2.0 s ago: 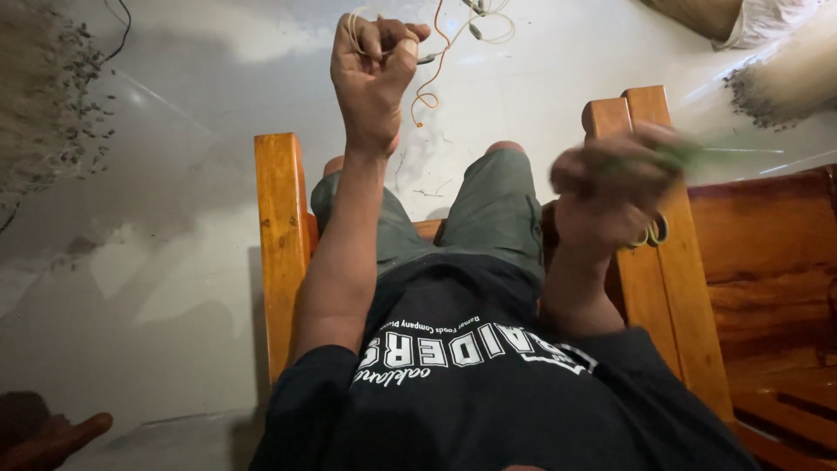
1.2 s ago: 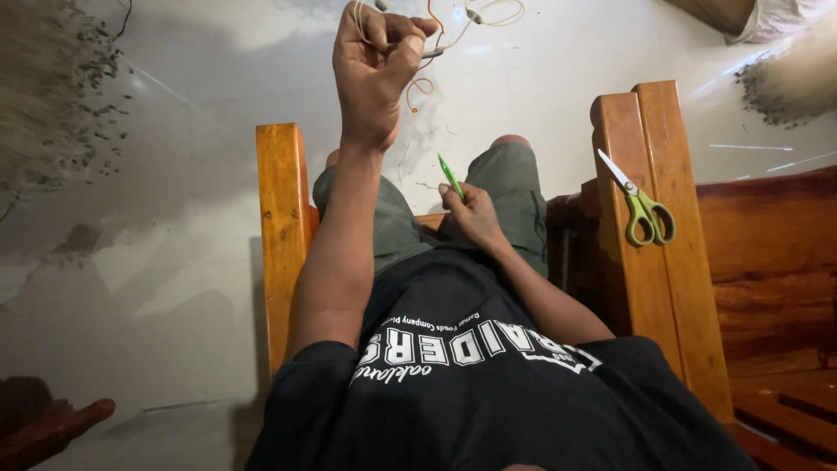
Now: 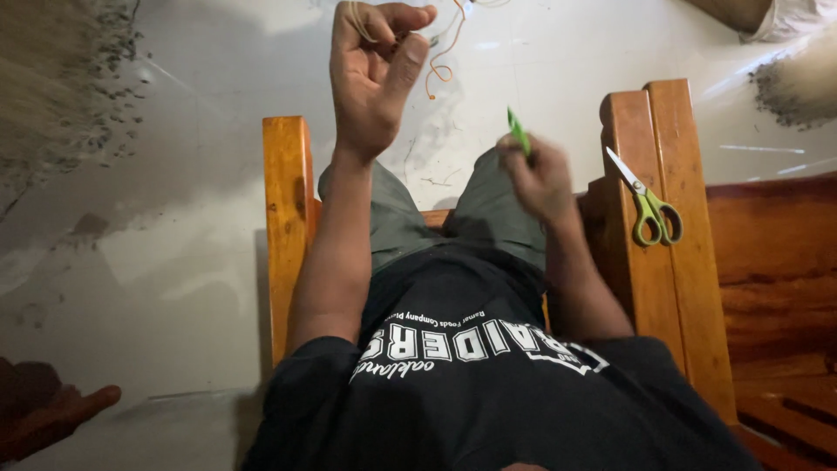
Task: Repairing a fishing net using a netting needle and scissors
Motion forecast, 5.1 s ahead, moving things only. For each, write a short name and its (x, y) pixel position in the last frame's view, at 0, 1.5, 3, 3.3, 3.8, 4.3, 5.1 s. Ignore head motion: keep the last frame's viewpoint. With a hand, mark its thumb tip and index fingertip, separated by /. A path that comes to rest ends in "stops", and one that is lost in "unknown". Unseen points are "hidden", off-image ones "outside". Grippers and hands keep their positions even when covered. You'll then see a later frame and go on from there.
green netting needle: (521, 136) hidden (546, 24) (547, 34) (556, 54) (545, 61) (542, 65)
fishing net cord with lead weights: (426, 42) (426, 63) (452, 80) (459, 85) (469, 82) (473, 77) (473, 76)
left hand: (415, 46)/(389, 48) (402, 33)/(373, 43) (419, 46)/(406, 54) (429, 64)/(414, 69) (453, 72)/(429, 77) (458, 74)/(431, 80) (461, 73)/(434, 80)
right hand: (504, 147)/(498, 159) (817, 22)/(807, 22) (477, 27)/(483, 36) (483, 42)/(481, 33) (504, 50)/(499, 56) (499, 54)/(491, 65) (501, 55)/(489, 62)

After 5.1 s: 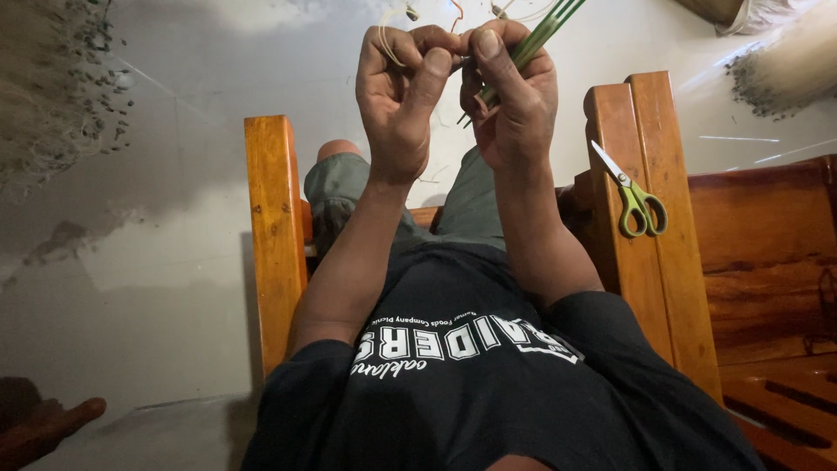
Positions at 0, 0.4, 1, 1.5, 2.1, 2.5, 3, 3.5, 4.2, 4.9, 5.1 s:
green netting needle: (528, 50) (540, 46) (559, 33) (497, 45) (517, 42) (519, 46) (512, 50) (509, 55) (498, 56) (494, 58) (495, 69)
fishing net cord with lead weights: (459, 63) (464, 60) (445, 60) (442, 67) (437, 70) (442, 48) (437, 42) (434, 49) (422, 54) (416, 56) (404, 62)
left hand: (446, 60)/(419, 67) (444, 57)/(413, 69) (426, 55)/(388, 64) (429, 59)/(391, 67) (421, 58)/(395, 66) (433, 58)/(406, 66) (427, 53)/(403, 65) (421, 61)/(394, 73) (409, 60)/(375, 77) (402, 64)/(369, 82) (383, 60)/(349, 70)
right hand: (487, 40)/(475, 48) (498, 32)/(492, 41) (500, 48)/(499, 12) (445, 52)/(450, 52) (452, 55)/(450, 59) (458, 47)/(449, 46) (453, 41)/(442, 41) (449, 49)/(439, 50) (438, 57)/(431, 62) (441, 67)/(430, 64) (523, 72)/(459, 31)

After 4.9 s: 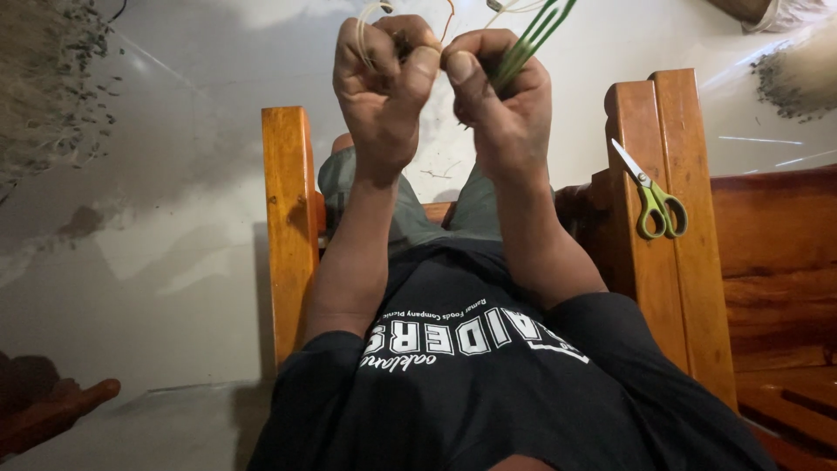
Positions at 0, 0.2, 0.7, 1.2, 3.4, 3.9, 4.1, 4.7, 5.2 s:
green netting needle: (521, 52) (520, 64) (464, 37) (482, 3) (721, 260) (484, 175) (471, 191) (445, 178) (473, 195)
fishing net cord with lead weights: (441, 50) (428, 55) (441, 44) (456, 24) (434, 21) (416, 19) (413, 21) (434, 39) (405, 28)
left hand: (426, 57)/(391, 75) (407, 53)/(371, 63) (430, 46)/(393, 46) (473, 35)/(426, 46) (417, 21)/(387, 38) (402, 9)/(358, 38) (395, 14)/(356, 39) (410, 28)/(382, 47) (375, 22)/(366, 31)
right hand: (466, 61)/(454, 58) (550, 68)/(485, 24) (491, 47)/(474, 56) (522, 34)/outside (702, 247)/(715, 254) (474, 189)/(476, 213) (460, 198)/(476, 221) (445, 188)/(450, 201) (461, 204)/(481, 220)

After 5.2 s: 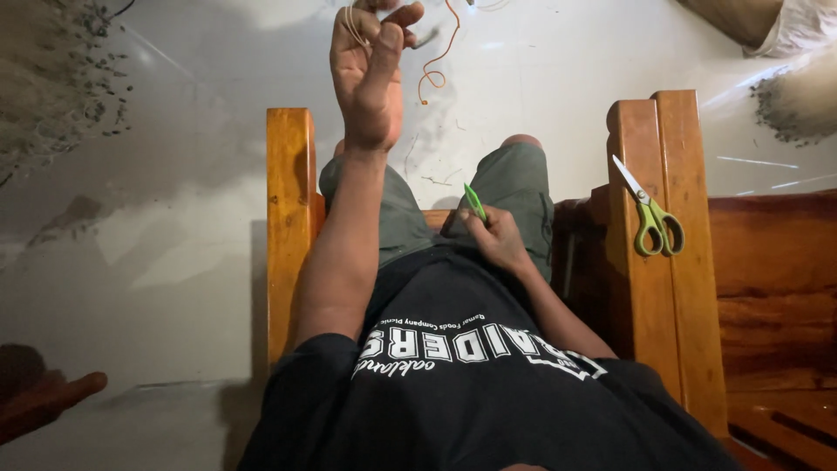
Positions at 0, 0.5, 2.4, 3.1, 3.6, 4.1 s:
green netting needle: (476, 205) (452, 259) (662, 132) (490, 207) (501, 232) (678, 139)
fishing net cord with lead weights: (421, 41) (397, 26) (399, 47) (394, 39) (386, 30) (360, 27)
left hand: (392, 33)/(382, 42) (412, 47)/(360, 42) (359, 2)/(359, 27) outside/(342, 24) outside/(329, 25) (346, 1)/(334, 28)
right hand: (464, 214)/(483, 231) (446, 266)/(447, 274) (640, 142)/(640, 128) (476, 222)/(484, 243) (492, 240)/(489, 249) (658, 131)/(635, 166)

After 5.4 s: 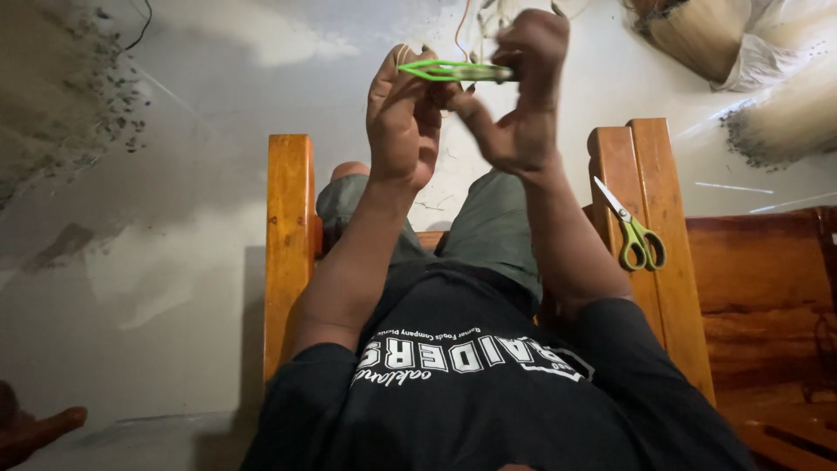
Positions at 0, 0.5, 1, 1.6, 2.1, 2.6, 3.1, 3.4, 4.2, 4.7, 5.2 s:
green netting needle: (460, 71) (593, 81) (600, 159) (453, 244) (608, 165) (475, 85) (445, 73) (437, 86) (408, 112) (589, 249) (443, 268)
fishing net cord with lead weights: (445, 86) (446, 82) (402, 76) (403, 75) (375, 65) (402, 93) (408, 96) (409, 89) (427, 88) stops
left hand: (428, 62)/(425, 73) (433, 46)/(425, 74) (357, 32)/(373, 47) (394, 38)/(348, 73) (337, 44)/(327, 45) (371, 93)/(362, 88) (378, 92)/(369, 86) (376, 81)/(366, 77) (403, 84)/(391, 73) (401, 76)/(408, 58) (400, 94)/(392, 84)
right hand: (459, 93)/(496, 46) (572, 82)/(598, 58) (580, 173)/(564, 182) (449, 254)/(440, 259) (581, 168)/(578, 173) (494, 65)/(504, 54) (467, 49)/(478, 57) (454, 51)/(464, 64) (430, 134)/(430, 65) (529, 237)/(529, 239) (448, 272)/(432, 265)

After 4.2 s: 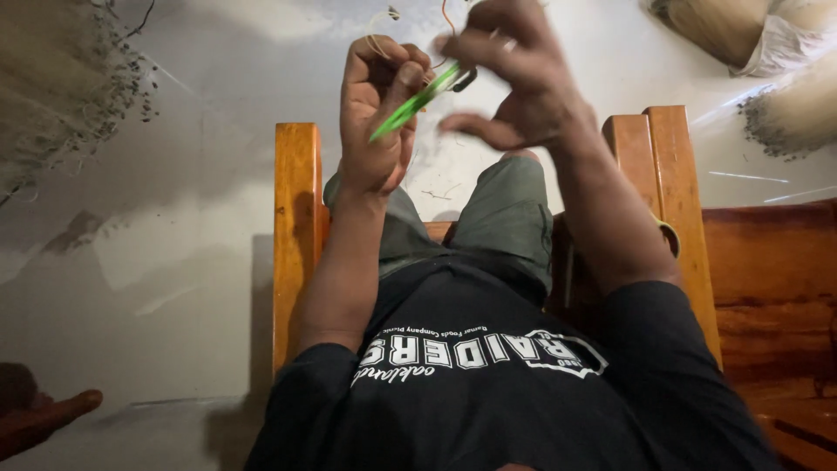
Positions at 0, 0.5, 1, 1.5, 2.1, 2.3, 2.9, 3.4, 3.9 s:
green netting needle: (418, 101) (605, 245) (451, 261) (483, 318) (484, 80) (455, 54) (430, 94) (512, 136) (507, 134)
fishing net cord with lead weights: (438, 76) (438, 72) (435, 75) (410, 69) (414, 80) (409, 85) (423, 101) (437, 101) (416, 83)
left hand: (413, 71)/(401, 60) (411, 62)/(418, 43) (409, 82)/(402, 71) (392, 69)/(376, 60) (363, 63)/(380, 73) (361, 65)/(378, 73) (383, 67)/(389, 93) (429, 101)/(416, 93) (397, 93)/(393, 85)
right hand: (441, 124)/(442, 51) (542, 232)/(542, 234) (456, 264)/(440, 258) (479, 308)/(453, 306) (507, 60)/(509, 24) (480, 37)/(485, 8) (450, 62)/(464, 50) (471, 127)/(426, 74) (494, 153)/(500, 125)

